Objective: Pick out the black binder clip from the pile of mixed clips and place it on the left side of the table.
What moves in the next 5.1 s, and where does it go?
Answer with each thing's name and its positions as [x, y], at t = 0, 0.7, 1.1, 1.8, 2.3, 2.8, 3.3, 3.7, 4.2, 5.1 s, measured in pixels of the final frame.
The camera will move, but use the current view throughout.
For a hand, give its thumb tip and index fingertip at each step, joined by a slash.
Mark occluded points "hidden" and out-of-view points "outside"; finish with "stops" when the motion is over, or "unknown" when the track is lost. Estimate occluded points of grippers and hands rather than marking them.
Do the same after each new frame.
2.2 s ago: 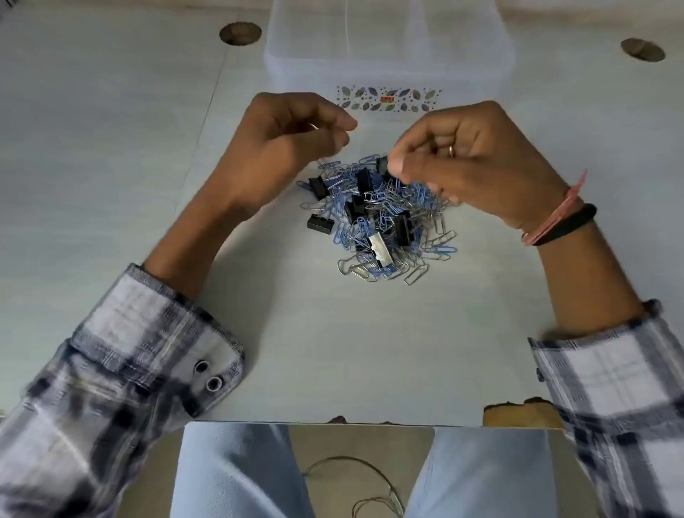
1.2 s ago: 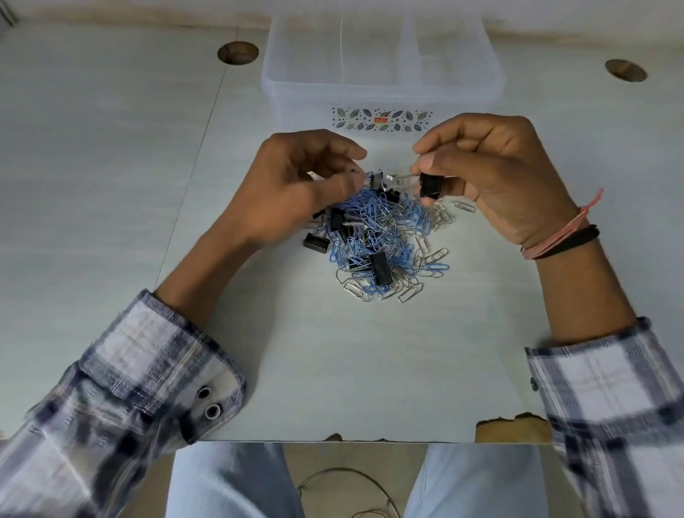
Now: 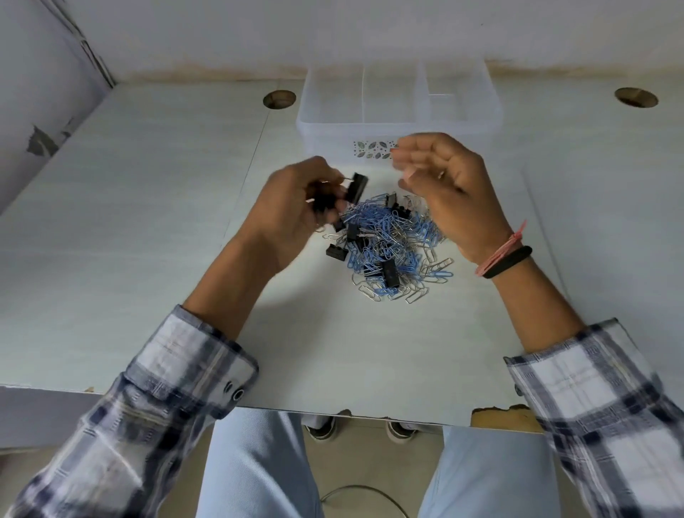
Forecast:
black binder clip: [356, 188] [291, 207] [282, 206] stops
black binder clip: [324, 201] [290, 220] stops
black binder clip: [403, 211] [401, 208] [400, 206] [394, 180] [326, 182] [294, 181] [280, 204] [302, 195] [328, 183] [384, 193]
black binder clip: [391, 201] [391, 201] [391, 201] [391, 201] [388, 201] [395, 195] [399, 194] [402, 193] [498, 195] hidden
black binder clip: [354, 232] [354, 232] [354, 232] [354, 232] [354, 232] [354, 232] [370, 203] [385, 178] [496, 180] hidden
black binder clip: [339, 225] [339, 225] [326, 225] [319, 228] stops
left hand: [335, 180]/[339, 187] [292, 183]/[307, 187] [317, 211]/[323, 201] [339, 204]/[342, 185] [317, 185]/[321, 182] [287, 178]/[301, 177] [294, 183]/[305, 188] [327, 198]/[320, 204] [339, 169]/[358, 148] [385, 210]/[375, 135]
right hand: [408, 176]/[399, 150] [412, 196]/[402, 186] [406, 197]/[402, 190] [403, 178]/[394, 178] [387, 196]/[391, 190] [387, 195]/[398, 184] [337, 235]/[360, 227] [383, 161]/[376, 175] [480, 173]/[475, 173] [390, 181]/[391, 178]

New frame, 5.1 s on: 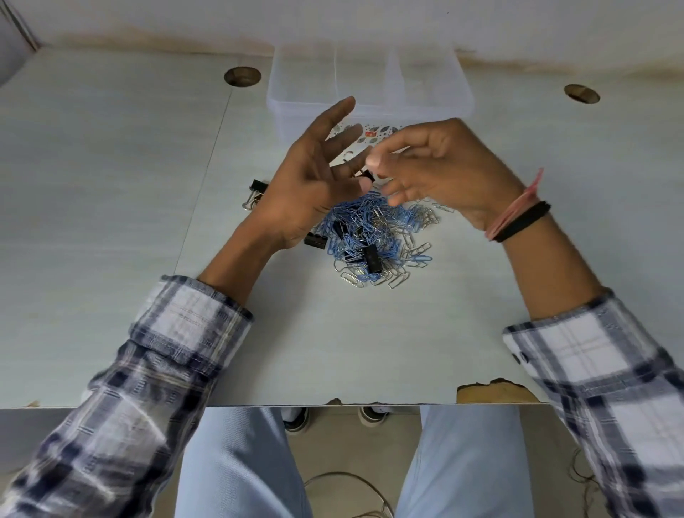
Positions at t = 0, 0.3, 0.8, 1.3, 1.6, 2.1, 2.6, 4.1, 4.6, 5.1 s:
black binder clip: [367, 176] [358, 176] [432, 165] [446, 173] [457, 180] hidden hidden hidden hidden hidden
black binder clip: [296, 213] [296, 213] [296, 213] [297, 206] [294, 210] [276, 204] [258, 188] hidden hidden hidden
black binder clip: [372, 260] [372, 260] [372, 260] [372, 260] [385, 267] [437, 179] [467, 182] hidden hidden hidden
black binder clip: [315, 240] [315, 240] [315, 240] [315, 240] [315, 240] [315, 240] [324, 242] [310, 190] [290, 188] [266, 205]
black binder clip: hidden hidden hidden hidden hidden hidden hidden [352, 151] [318, 150] [272, 188]
left hand: [366, 194]/[354, 115] [369, 199]/[342, 107] [349, 150]/[337, 126] [317, 225]/[320, 203] [303, 226]/[307, 201] [278, 188]/[303, 188] [324, 248]/[325, 241] [333, 151]/[348, 160] [306, 149]/[319, 159] [271, 192]/[267, 191]
right hand: [373, 163]/[372, 161] [369, 176]/[367, 172] [438, 157]/[437, 157] [362, 232]/[390, 232] [363, 265]/[379, 254] [447, 160]/[433, 167] [448, 155]/[442, 158] [358, 190]/[363, 202] [388, 163]/[396, 194] [403, 169]/[409, 185]

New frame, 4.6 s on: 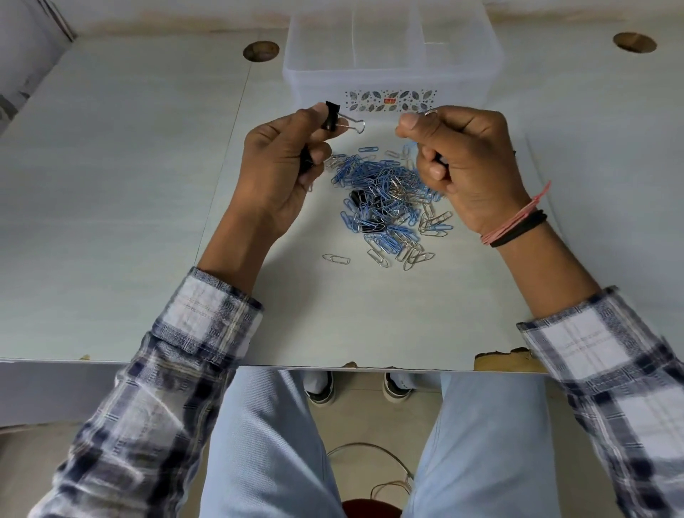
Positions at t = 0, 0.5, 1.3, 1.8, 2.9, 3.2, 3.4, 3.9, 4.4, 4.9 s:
black binder clip: [306, 159] [284, 178] hidden hidden hidden hidden hidden hidden [290, 177] [290, 177]
black binder clip: [331, 115] [288, 159] [273, 151] [272, 151] hidden hidden hidden hidden hidden hidden
black binder clip: [358, 199] [358, 199] [358, 199] [364, 198] [338, 175] [318, 164] [325, 157] [342, 140] [304, 145] [269, 150]
black binder clip: hidden hidden hidden hidden [389, 210] [392, 193] [391, 195] [390, 198] [425, 123] [501, 154]
left hand: [320, 117]/[334, 126] [289, 164]/[284, 164] [299, 140]/[291, 148] [359, 205]/[365, 188] [333, 161]/[336, 171] [360, 168]/[355, 170] [363, 167]/[356, 170] [337, 155]/[343, 134] [272, 146]/[278, 147] [287, 151]/[292, 142]
right hand: [405, 126]/[414, 160] [422, 133]/[429, 151] [479, 134]/[477, 122] [397, 183]/[399, 175] [393, 213]/[383, 202] [392, 190]/[392, 185] [400, 177]/[400, 169] [395, 200]/[390, 190] [434, 132]/[429, 124] [508, 129]/[491, 131]

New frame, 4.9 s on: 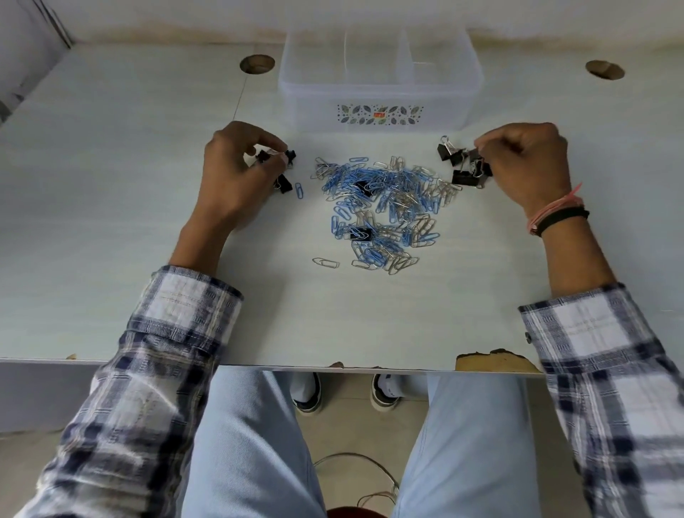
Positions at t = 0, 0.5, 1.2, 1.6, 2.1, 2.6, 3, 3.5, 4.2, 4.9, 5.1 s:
black binder clip: [361, 234] [361, 234] [355, 233] [379, 177] [380, 185] [412, 148] [415, 145] [414, 146] [424, 143] [469, 158] [469, 157]
black binder clip: [364, 188] [364, 188] [364, 188] [364, 188] [370, 190] [376, 192] [375, 192] [379, 183] [384, 155] [348, 138] [285, 124]
left hand: [281, 158]/[286, 150] [339, 228]/[337, 210] [342, 191]/[343, 190] [343, 179]/[344, 177] [377, 185]/[372, 177] [365, 190]/[361, 190] [362, 185]/[363, 167] [376, 187]/[377, 185] [369, 154]/[374, 159] [336, 132]/[340, 138] [277, 114]/[284, 124]
right hand: [489, 144]/[474, 146] [448, 148]/[442, 147] [365, 238]/[361, 218] [392, 169]/[388, 175] [387, 197]/[381, 175] [410, 158]/[416, 152] [417, 155]/[411, 141] [417, 154]/[404, 145] [434, 148]/[424, 138] [474, 140]/[475, 141] [453, 157]/[457, 151]

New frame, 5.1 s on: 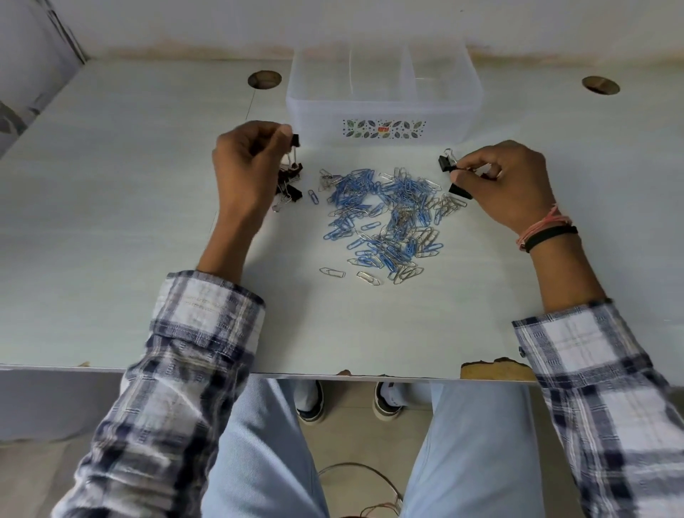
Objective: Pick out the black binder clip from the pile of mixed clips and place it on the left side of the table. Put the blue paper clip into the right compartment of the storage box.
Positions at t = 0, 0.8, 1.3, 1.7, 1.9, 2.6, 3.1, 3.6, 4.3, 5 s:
black binder clip: [294, 140] [289, 164] hidden hidden hidden hidden hidden hidden hidden hidden
bunch of blue and silver paper clips: [355, 189] [355, 189] [355, 189] [362, 207] [361, 200] [373, 189] [406, 108] [441, 53] [435, 107] [435, 107]
bunch of blue and silver paper clips: [409, 194] [409, 194] [403, 199] [397, 203] [399, 199] [402, 196] [444, 121] [458, 77] [446, 108] [446, 108]
pile of blue and silver paper clips: [390, 220] [390, 220] [372, 218] [381, 217] [385, 216] [402, 222] stops
left hand: [286, 130]/[293, 139] [304, 155]/[303, 151] [343, 162]/[344, 157] [369, 254]/[366, 192] [366, 223]/[367, 186] [364, 201]/[368, 186] [400, 116]/[404, 106] [445, 50]/[440, 42] [443, 56]/[433, 57] [384, 228]/[372, 189]
right hand: [455, 171]/[459, 165] [448, 169]/[451, 159] [347, 240]/[354, 188] [386, 242]/[385, 183] [393, 222]/[390, 185] [408, 204]/[406, 191] [455, 120]/[452, 111] [462, 77]/[471, 72] [473, 84]/[471, 87] [384, 226]/[384, 188]

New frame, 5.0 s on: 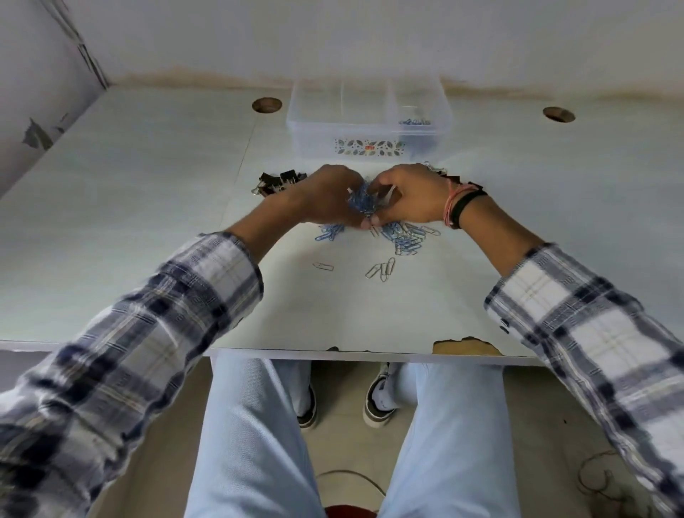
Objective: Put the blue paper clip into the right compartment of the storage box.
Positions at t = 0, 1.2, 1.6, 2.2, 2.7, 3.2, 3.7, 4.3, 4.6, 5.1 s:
bunch of blue and silver paper clips: [366, 200] [380, 183] [427, 101] [414, 122] stops
pile of blue and silver paper clips: [394, 231] [394, 231] [394, 231] [394, 231] [394, 231] [394, 231] [394, 231] [373, 222] [370, 217] [371, 217]
left hand: [369, 229]/[360, 197] [364, 187]/[361, 179] [416, 100]/[405, 95] [420, 80]/[419, 78] [383, 168]/[377, 167] [348, 172]/[351, 176] [343, 195]/[354, 204] [335, 265]/[348, 196] [347, 255]/[353, 191] [356, 234]/[373, 204]
right hand: [369, 227]/[370, 196] [393, 189]/[392, 182] [435, 103]/[437, 100] [450, 89]/[445, 85] [446, 160]/[444, 163] [425, 168]/[404, 166] [413, 191]/[386, 193] [399, 255]/[390, 200] [383, 242]/[385, 201] [372, 246]/[374, 204]

